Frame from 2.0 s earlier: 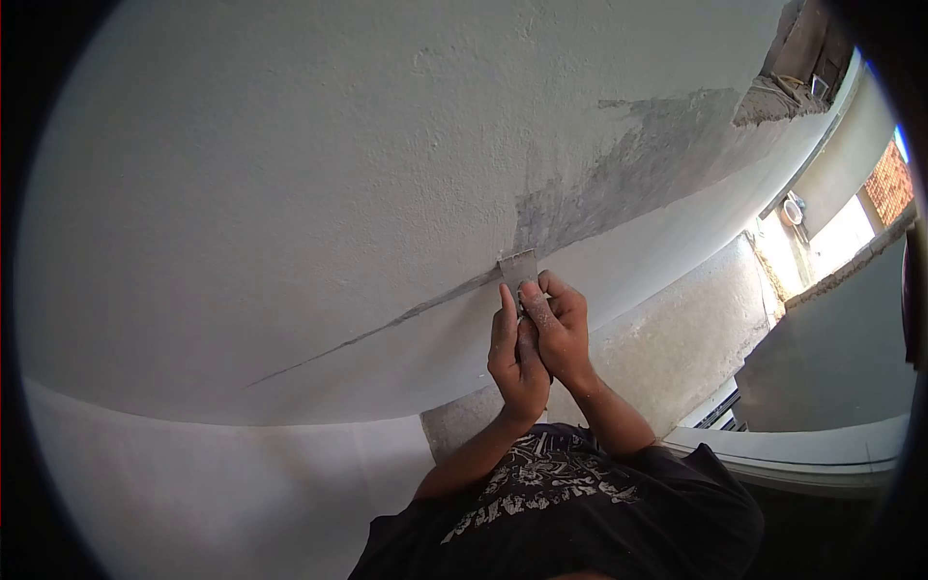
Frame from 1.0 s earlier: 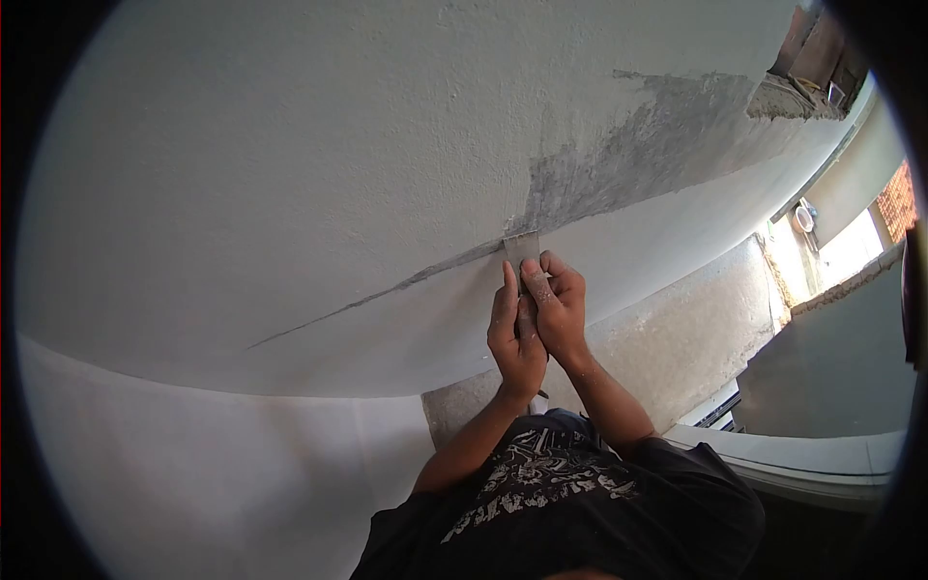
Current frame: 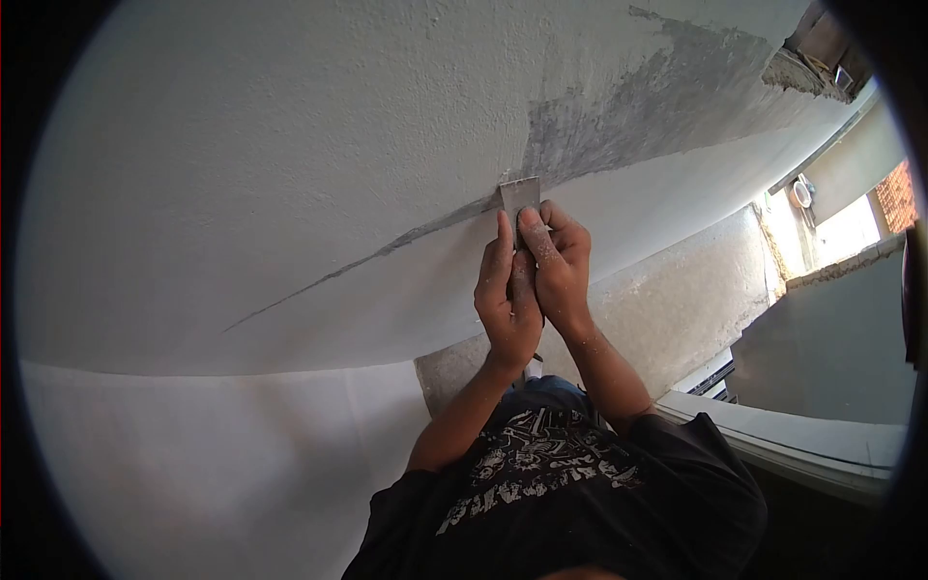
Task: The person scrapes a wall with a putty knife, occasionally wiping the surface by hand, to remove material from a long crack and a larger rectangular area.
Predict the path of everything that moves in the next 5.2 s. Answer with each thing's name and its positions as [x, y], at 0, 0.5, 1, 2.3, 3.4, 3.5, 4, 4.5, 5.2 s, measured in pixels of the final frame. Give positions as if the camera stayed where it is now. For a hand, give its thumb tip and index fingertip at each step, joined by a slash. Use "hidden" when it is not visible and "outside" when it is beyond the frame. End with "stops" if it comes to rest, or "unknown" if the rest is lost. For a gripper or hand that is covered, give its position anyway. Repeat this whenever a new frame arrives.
metal putty knife with wooden handle: [523, 244] [523, 240] [515, 238] [510, 246] [513, 246] [513, 249] [508, 257] [503, 246] [499, 257]
left hand: [516, 260]/[497, 214] [514, 259]/[492, 216] [513, 252]/[486, 215] [505, 261]/[484, 223] [505, 264]/[485, 224] [506, 262]/[486, 224] [499, 262]/[482, 229] [496, 258]/[476, 219] [494, 263]/[474, 225]
right hand: [527, 213]/[523, 241] [526, 212]/[532, 244] [516, 211]/[525, 240] [515, 222]/[513, 250] [514, 217]/[521, 252] [513, 219]/[519, 253] [507, 232]/[514, 260] [502, 220]/[511, 252] [499, 225]/[503, 256]

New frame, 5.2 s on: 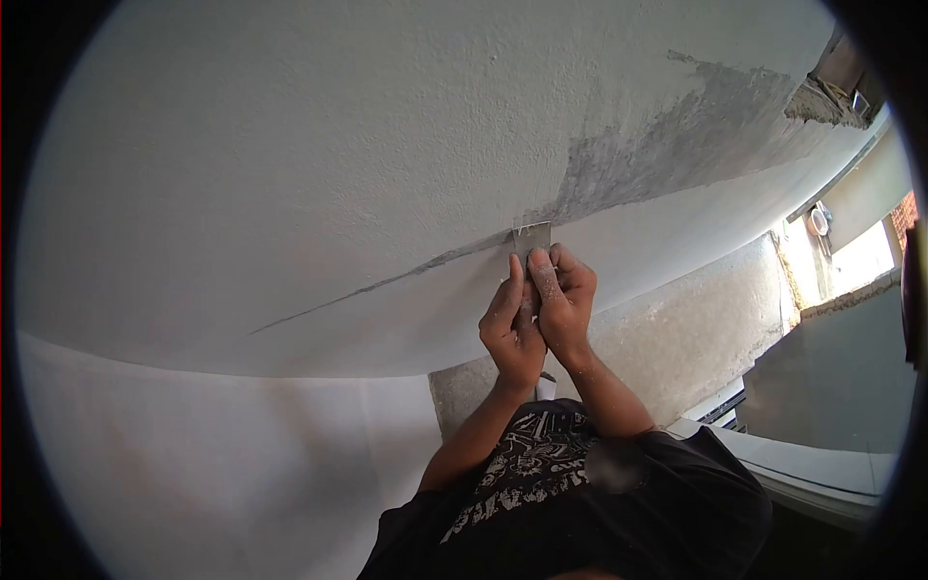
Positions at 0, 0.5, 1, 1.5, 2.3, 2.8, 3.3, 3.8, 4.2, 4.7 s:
metal putty knife with wooden handle: [531, 281] [532, 258] [525, 283] [525, 267] [520, 278] [512, 293] [507, 274] [513, 282] [507, 276] [501, 290]
left hand: [525, 286]/[509, 249] [521, 273]/[507, 229] [518, 285]/[503, 244] [518, 281]/[502, 239] [511, 295]/[495, 256] [506, 299]/[489, 261] [497, 286]/[483, 244] [501, 295]/[488, 252] [498, 295]/[483, 253] [491, 295]/[476, 252]
right hand: [533, 251]/[535, 280] [534, 228]/[539, 264] [529, 246]/[535, 277] [529, 238]/[530, 269] [520, 247]/[523, 279] [515, 264]/[517, 293] [507, 245]/[513, 280] [517, 255]/[517, 288] [509, 255]/[512, 290] [505, 260]/[506, 293]

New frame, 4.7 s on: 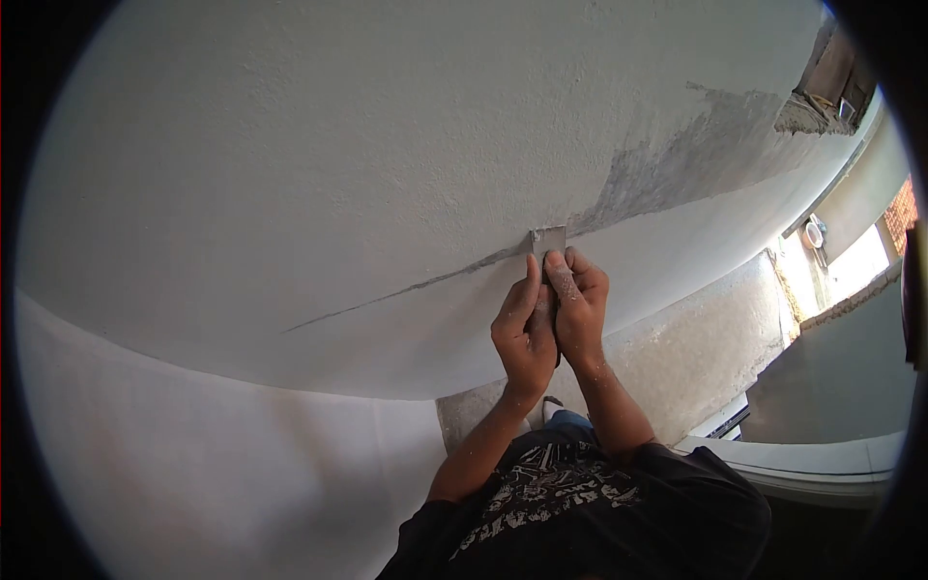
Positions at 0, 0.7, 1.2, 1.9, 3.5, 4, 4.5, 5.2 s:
metal putty knife with wooden handle: [548, 283] [550, 272] [558, 326] [676, 387] [722, 383] [743, 292] [755, 264] [720, 223]
left hand: [539, 288]/[526, 249] [544, 282]/[531, 242] [551, 324]/[543, 297] [691, 189]/[657, 166] [752, 266]/[754, 278] [629, 344]/[612, 328] [743, 219]/[733, 196] [718, 181]/[723, 183]
right hand: [552, 255]/[552, 286] [552, 253]/[548, 280] [560, 295]/[552, 316] [680, 375]/[680, 374] [727, 377]/[723, 377] [743, 293]/[735, 284] [766, 284]/[760, 226] [725, 230]/[725, 187]

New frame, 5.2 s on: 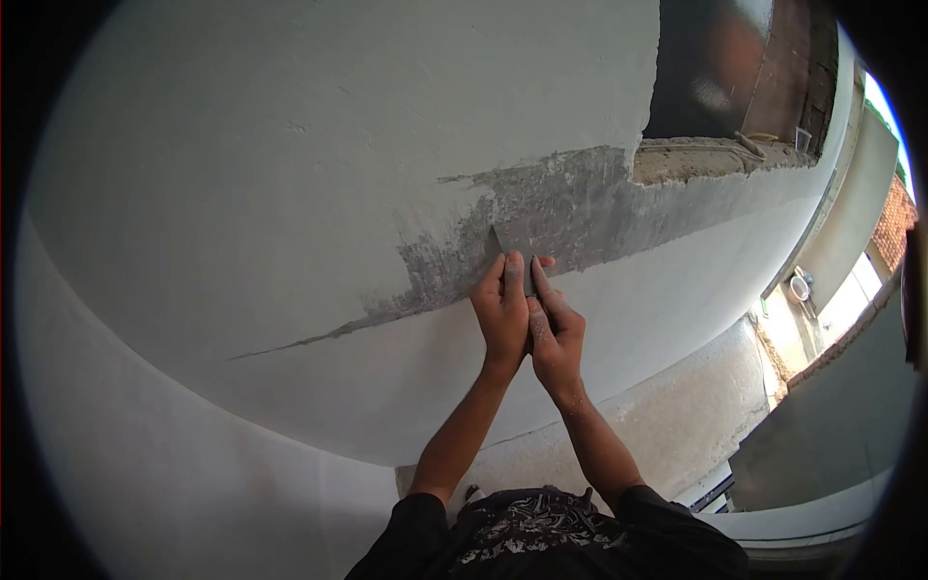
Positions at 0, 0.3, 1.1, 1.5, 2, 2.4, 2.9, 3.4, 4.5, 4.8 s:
metal putty knife with wooden handle: [528, 291] [524, 289] [527, 290] [524, 291] [521, 296] [524, 262] [526, 268] stops
left hand: [514, 253]/[534, 254] [511, 254]/[531, 256] [515, 257]/[535, 256] [508, 250]/[530, 261] [507, 256]/[526, 258] [511, 223]/[531, 224] [512, 233]/[531, 226] [511, 235]/[530, 230] [509, 233]/[532, 240] [508, 225]/[529, 228]
right hand: [533, 298]/[538, 257] [530, 302]/[538, 259] [535, 308]/[541, 264] [529, 303]/[533, 263] [524, 311]/[532, 269] [528, 285]/[537, 242] stops

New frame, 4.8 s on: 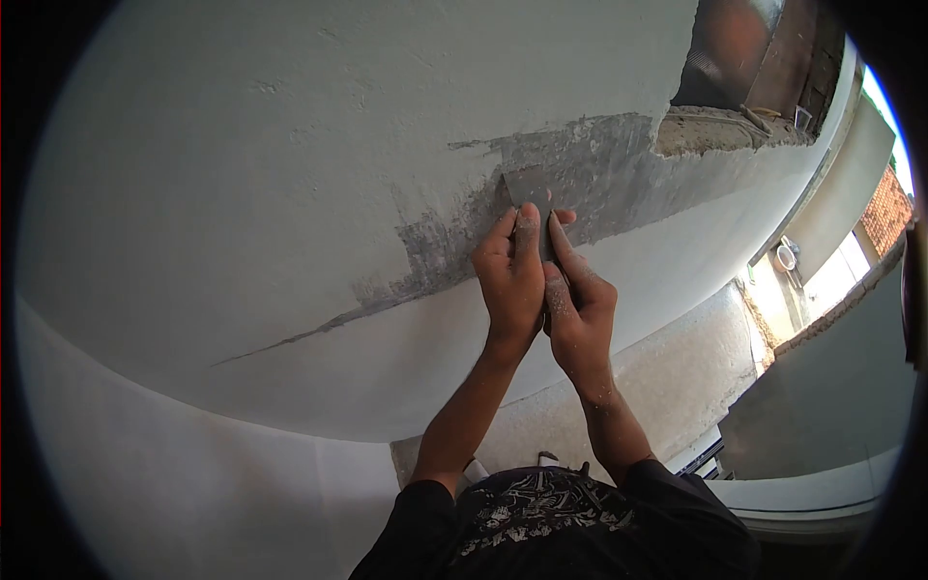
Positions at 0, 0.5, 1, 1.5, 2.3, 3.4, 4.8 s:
metal putty knife with wooden handle: [545, 252] [541, 255] [537, 262] [537, 257] [536, 238] [706, 248] [471, 421]
left hand: [529, 200]/[552, 203] [526, 211]/[552, 216] [524, 205]/[548, 219] [520, 211]/[546, 209] [522, 192]/[554, 197] [602, 368]/[584, 354] [449, 418]/[460, 403]
right hand: [549, 269]/[557, 217] [548, 268]/[555, 217] [544, 271]/[550, 219] [545, 282]/[552, 228] [544, 264]/[547, 209] [714, 251]/[697, 236] [487, 431]/[470, 426]

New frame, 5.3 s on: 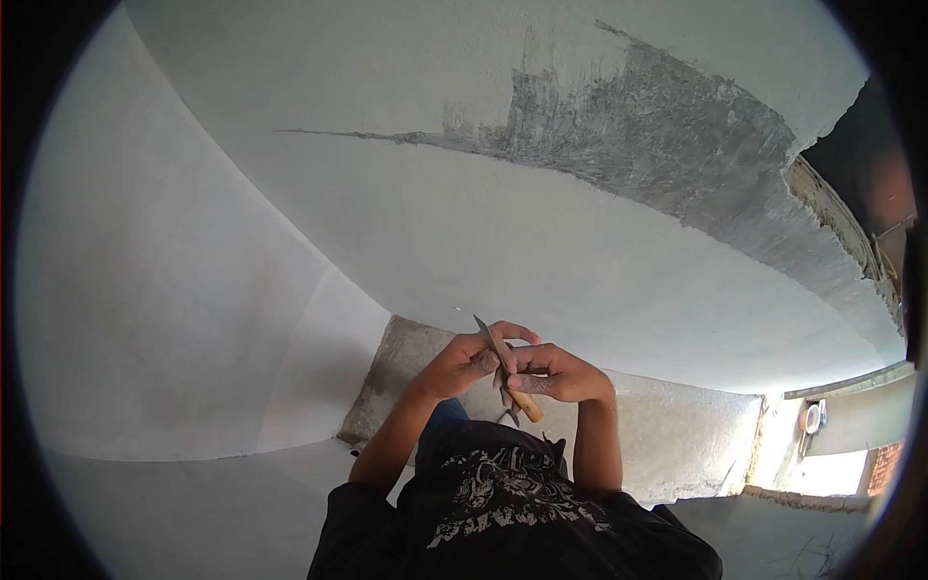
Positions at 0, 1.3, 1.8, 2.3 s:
metal putty knife with wooden handle: [508, 368] [438, 187] stops
left hand: [495, 359]/[515, 365] [433, 196]/[444, 155] stops
right hand: [509, 384]/[503, 388] [454, 157]/[446, 165] [448, 160]/[442, 164] [446, 156]/[436, 163]

